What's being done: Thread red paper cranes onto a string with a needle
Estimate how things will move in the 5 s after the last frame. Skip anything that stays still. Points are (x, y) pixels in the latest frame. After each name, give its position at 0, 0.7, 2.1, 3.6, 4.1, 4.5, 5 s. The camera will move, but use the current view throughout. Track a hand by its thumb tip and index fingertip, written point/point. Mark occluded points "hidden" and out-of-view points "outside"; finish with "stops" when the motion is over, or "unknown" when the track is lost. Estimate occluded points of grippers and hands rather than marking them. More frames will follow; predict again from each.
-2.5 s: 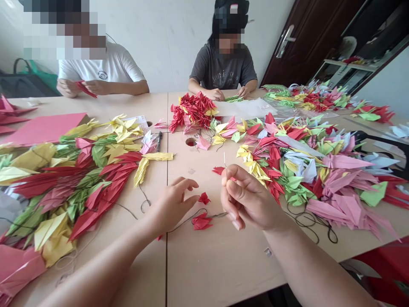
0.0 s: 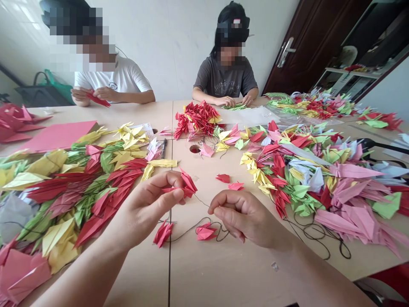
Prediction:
red paper crane: (187, 183) (190, 183) (203, 193) (200, 197) (202, 197) (205, 196) (208, 196)
metal needle: (202, 201) (202, 200) (215, 200) hidden hidden hidden hidden
black string: (220, 232) (220, 229) (190, 228) stops
left hand: (182, 188)/(180, 196) (191, 191)/(190, 191) (195, 195)/(203, 204) (196, 186)/(195, 199) (198, 191)/(204, 196) (195, 196)/(202, 199) (199, 198)/(205, 202)
right hand: (214, 210)/(211, 216) (213, 207)/(209, 213) (211, 203)/(214, 204) (209, 200)/(210, 205) (208, 204)/(209, 206) (209, 200)/(210, 203) (212, 199)/(211, 200)

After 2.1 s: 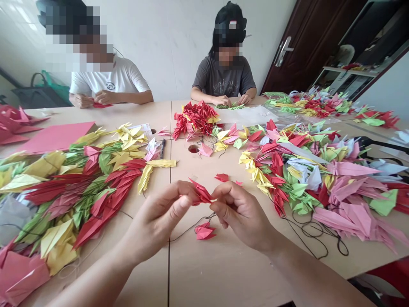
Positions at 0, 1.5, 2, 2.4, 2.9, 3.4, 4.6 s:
red paper crane: (201, 193) (198, 197) (200, 197) (204, 196) (206, 197) (205, 199) (205, 201)
black string: (189, 229) (189, 229) (188, 229) (189, 229) (189, 229) (197, 225) (190, 228)
left hand: (193, 196)/(201, 204) (194, 186)/(193, 199) (196, 191)/(202, 196) (194, 196)/(201, 200) (198, 198)/(203, 202) (194, 215)/(215, 212) (196, 202)/(202, 202)

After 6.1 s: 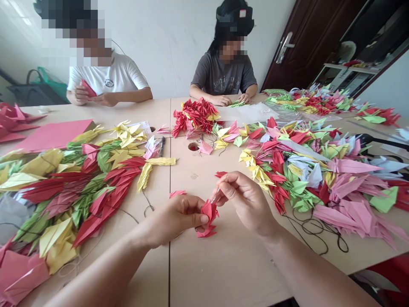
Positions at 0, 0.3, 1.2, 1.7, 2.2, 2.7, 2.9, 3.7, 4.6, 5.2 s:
red paper crane: (206, 231) (206, 231) (191, 217) (194, 241) (199, 234) stops
red paper crane: (209, 211) (208, 206) (198, 194) (199, 223) (210, 222) stops
red paper crane: (178, 194) (178, 194) (178, 194) (178, 194) (177, 196) (187, 180) (187, 180) (192, 186) (193, 184) (197, 192)
metal needle: (217, 189) (233, 167) (248, 153) (251, 142) (229, 167) (204, 196) (200, 202) (202, 200) (203, 195) (208, 197)
black string: (148, 206) (220, 189) (222, 179) (225, 199) (224, 201) (183, 224) stops
left hand: (212, 217)/(208, 223) (211, 213)/(208, 219) (202, 197)/(200, 204) (202, 224)/(202, 223) (181, 198)/(180, 193) (183, 176)/(185, 179) (180, 176)/(184, 178) (193, 190)/(193, 185) (195, 190)/(194, 182) (203, 195)/(205, 193)
right hand: (219, 183)/(219, 190) (230, 169)/(230, 173) (248, 157)/(250, 151) (248, 157)/(249, 153) (236, 165)/(237, 162) (207, 205)/(208, 207) (205, 211)/(205, 212) (204, 206)/(203, 208) (206, 206)/(208, 194) (205, 201)/(217, 198)

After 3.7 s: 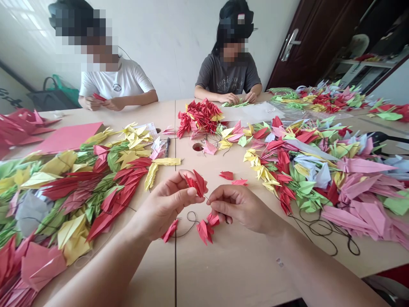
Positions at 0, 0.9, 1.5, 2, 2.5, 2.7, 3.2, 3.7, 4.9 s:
red paper crane: (204, 231) (204, 231) (204, 231) (204, 231) (204, 231) (204, 231) (204, 231) (204, 231) (201, 219)
red paper crane: (213, 218) (213, 218) (213, 218) (213, 218) (213, 218) (213, 218) (213, 218) (213, 218) (206, 208)
red paper crane: (197, 183) (198, 181) (202, 189) (203, 191) (204, 190) (210, 198) (212, 202) (210, 203) (201, 190)
metal needle: (206, 198) (208, 193) (213, 195) hidden hidden hidden (217, 189) (231, 176) (255, 155)
black string: (190, 220) (191, 220) (191, 220) (191, 222) (189, 228) (156, 208) (156, 208) (222, 189) (228, 179)
left hand: (198, 188)/(198, 184) (201, 188)/(199, 181) (208, 193)/(210, 192) (207, 193)/(212, 192) (210, 194)/(213, 193) (215, 204)/(211, 207) (216, 209)/(212, 212) (213, 208)/(209, 210) (206, 192)/(203, 195)
right hand: (209, 204)/(208, 206) (211, 204)/(213, 193) (209, 199)/(222, 196) (207, 205)/(214, 196) (205, 203)/(208, 185) (216, 188)/(210, 182) (218, 185)/(219, 191) (233, 169)/(233, 173) (257, 156)/(255, 151)

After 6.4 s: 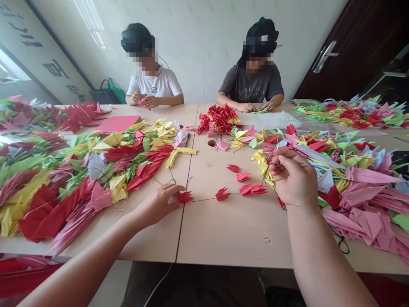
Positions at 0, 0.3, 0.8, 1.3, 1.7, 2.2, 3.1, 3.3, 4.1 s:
red paper crane: (222, 194) (222, 194) (222, 194) (195, 193) (198, 186) (200, 187) (200, 187) (200, 187) (193, 189)
red paper crane: (247, 189) (247, 189) (247, 189) (226, 188) (246, 189) (253, 193) hidden hidden (210, 188)
red paper crane: (259, 189) (259, 189) (259, 189) (241, 185) (256, 186) (260, 193) (239, 195) (235, 194) (219, 189)
metal needle: hidden (271, 146) (284, 147) (299, 147) (302, 147) (288, 148) hidden hidden hidden
black string: (234, 194) (232, 191) (230, 186) (260, 170) (224, 181) (274, 173) (265, 177) (260, 176) (174, 173)
left hand: (181, 202)/(186, 192) (186, 201)/(188, 191) (211, 203)/(215, 186) (196, 194)/(197, 198) (195, 196)/(201, 186) (257, 203)/(254, 195) (242, 201)/(243, 198) (231, 195)/(233, 196) (187, 194)/(192, 182)
right hand: (277, 158)/(276, 153) (273, 159)/(273, 155) (281, 157)/(283, 152) (299, 156)/(303, 149) (303, 156)/(309, 149) (295, 158)/(297, 154) (300, 158)/(305, 155) (317, 158)/(326, 155) (224, 199)/(222, 188)

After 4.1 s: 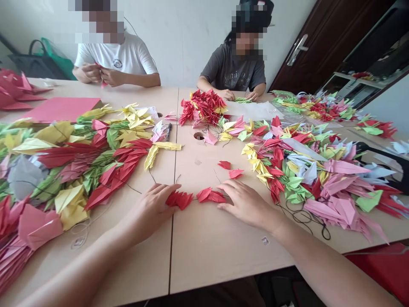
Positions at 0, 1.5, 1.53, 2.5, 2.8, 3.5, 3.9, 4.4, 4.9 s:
red paper crane: (173, 199) (195, 197) (195, 197) (180, 200) (179, 199) (176, 201) (185, 200) stops
red paper crane: (184, 200) (203, 193) (203, 194) (189, 198) (188, 198) (181, 197) (191, 201) stops
red paper crane: (204, 195) (214, 193) (213, 192) (203, 196) (205, 194) (198, 193) (205, 196) stops
red paper crane: (217, 197) (221, 192) (221, 191) (214, 192) (218, 189) (208, 192) (214, 193) (216, 192) (221, 190)
black string: (153, 179) (153, 179) (153, 179) (153, 179) (153, 179) (153, 179) (153, 179) (177, 190) (139, 185)
left hand: (175, 203)/(179, 187) (200, 200)/(203, 194) (200, 201)/(202, 194) (188, 206)/(189, 196) (187, 203)/(187, 199) (184, 206)/(185, 192) (185, 205)/(187, 199) (166, 188)/(164, 196) (187, 195)/(186, 181)
right hand: (219, 203)/(215, 191) (216, 201)/(210, 196) (216, 201)/(210, 195) (213, 202)/(208, 196) (216, 205)/(209, 190) (202, 198)/(203, 199) (208, 206)/(204, 195) (211, 207)/(208, 197) (221, 200)/(215, 184)

